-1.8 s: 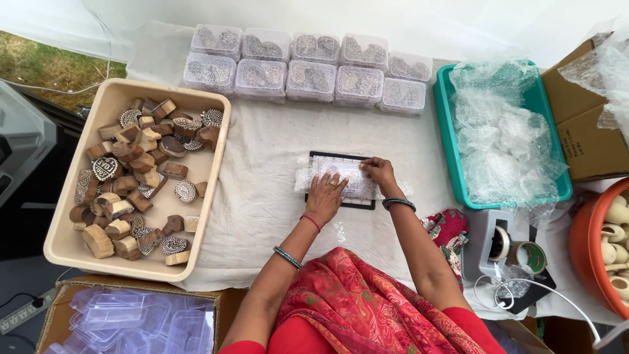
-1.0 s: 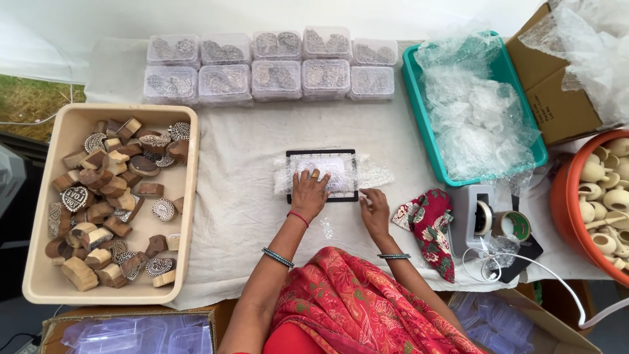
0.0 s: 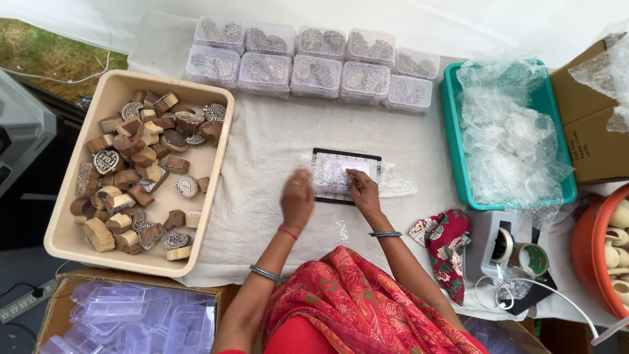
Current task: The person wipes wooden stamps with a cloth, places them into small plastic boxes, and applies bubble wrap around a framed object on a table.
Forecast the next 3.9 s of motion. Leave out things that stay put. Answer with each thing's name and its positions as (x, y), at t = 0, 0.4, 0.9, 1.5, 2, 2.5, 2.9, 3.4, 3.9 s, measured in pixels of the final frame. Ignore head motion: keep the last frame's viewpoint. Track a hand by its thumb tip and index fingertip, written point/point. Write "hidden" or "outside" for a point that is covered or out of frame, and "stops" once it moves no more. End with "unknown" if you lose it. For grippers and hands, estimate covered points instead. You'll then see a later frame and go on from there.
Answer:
left hand: (309, 182)/(309, 171) (337, 202)/(338, 181) (341, 198)/(340, 177) (336, 194)/(335, 176) (333, 192)/(336, 173) stops
right hand: (350, 180)/(347, 169) (349, 181)/(347, 170) (351, 192)/(351, 170) (424, 239)/(427, 233) (449, 321)/(448, 321) (496, 271)/(496, 270) (493, 272)/(489, 273) (504, 284)/(500, 289) (489, 285)/(489, 289)

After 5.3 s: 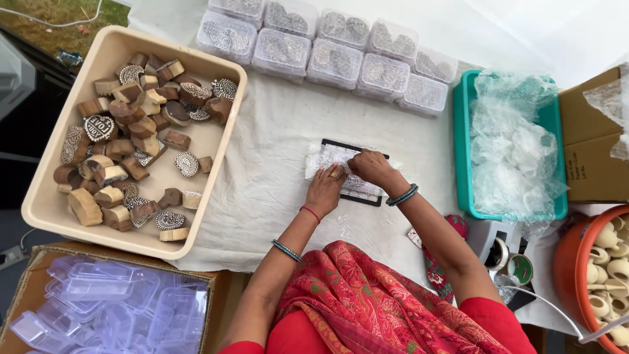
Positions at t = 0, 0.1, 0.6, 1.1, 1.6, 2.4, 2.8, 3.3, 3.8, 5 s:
left hand: (336, 188)/(346, 173) (335, 188)/(346, 173) (333, 188)/(344, 172) (331, 189)/(344, 172) (318, 167)/(317, 153) (321, 166)/(304, 158) (318, 148)/(312, 160) (322, 158)/(316, 158) (336, 160)/(333, 162) (336, 175)/(338, 157)
right hand: (356, 168)/(358, 169) (353, 169)/(355, 168) (354, 168)/(354, 163) (360, 153)/(372, 145) (355, 183)/(354, 174) (329, 165)/(331, 154) (327, 164)/(329, 158) (338, 167)/(341, 155) (341, 177)/(341, 165) (344, 161)/(348, 162)

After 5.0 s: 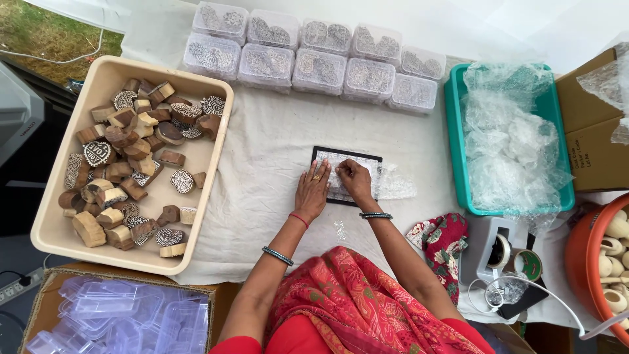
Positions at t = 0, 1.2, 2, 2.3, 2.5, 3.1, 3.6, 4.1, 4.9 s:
right hand: (336, 168)/(341, 169) (391, 150)/(388, 150) (363, 183)/(358, 173) (340, 190)/(333, 178) (344, 194)/(337, 176) (344, 187)/(342, 171) (380, 200)/(381, 187) (370, 180)/(376, 176) (371, 181)/(375, 173)

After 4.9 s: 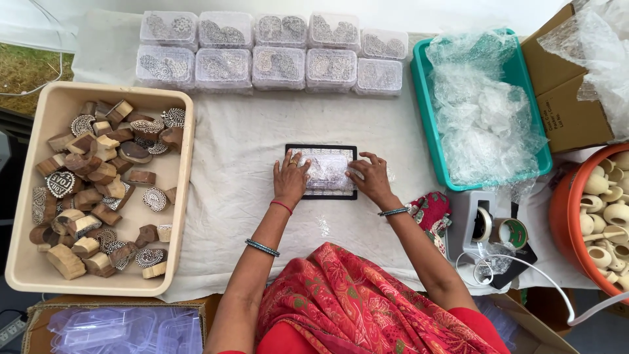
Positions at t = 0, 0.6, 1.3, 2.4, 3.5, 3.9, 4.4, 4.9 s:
right hand: (346, 174)/(349, 166) (354, 172)/(358, 165) (362, 154)/(395, 175) (361, 163)/(363, 155) (333, 172)/(338, 158) (314, 179)/(317, 160) (321, 178)/(318, 159) (320, 164)/(324, 162)

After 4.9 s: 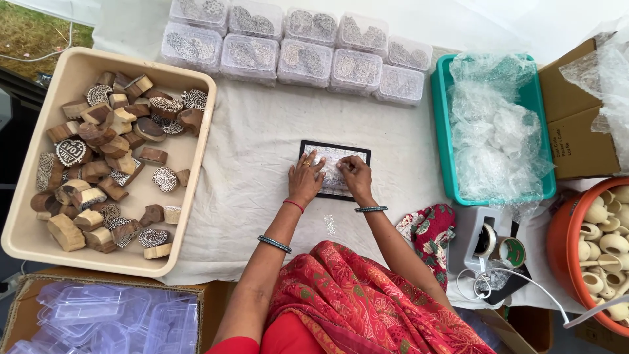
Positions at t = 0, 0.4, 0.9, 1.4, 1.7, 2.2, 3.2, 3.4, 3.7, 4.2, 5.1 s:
right hand: (338, 164)/(341, 162) (332, 161)/(341, 152) (352, 176)/(355, 162) (335, 181)/(334, 165) (339, 168)/(349, 154) (345, 165)/(347, 161) (338, 166)/(339, 164) (336, 166)/(338, 161) (335, 166)/(352, 143) (371, 164)/(377, 150) (360, 154)/(367, 141)

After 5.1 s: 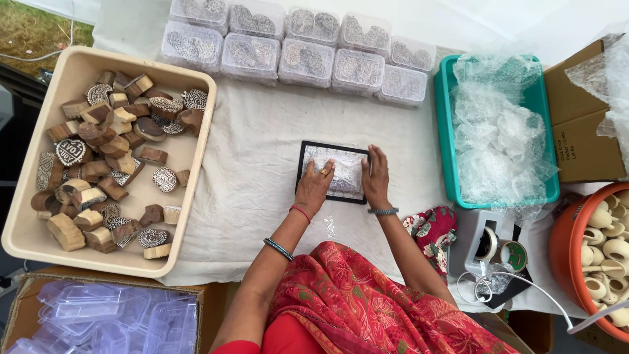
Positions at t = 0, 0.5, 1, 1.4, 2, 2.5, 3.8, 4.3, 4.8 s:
left hand: (320, 180)/(333, 166) (323, 177)/(325, 157) (326, 182)/(329, 161) (333, 174)/(316, 152) (310, 172)/(308, 159) (321, 174)/(322, 155) (330, 184)/(330, 163) (329, 187)/(328, 166) (332, 191)/(331, 166)
right hand: (363, 158)/(370, 145) (336, 183)/(337, 165) (335, 183)/(334, 166) (336, 185)/(330, 166) (339, 185)/(327, 166) (337, 186)/(327, 167) (334, 176)/(335, 170) (335, 186)/(332, 164) (339, 183)/(337, 158)

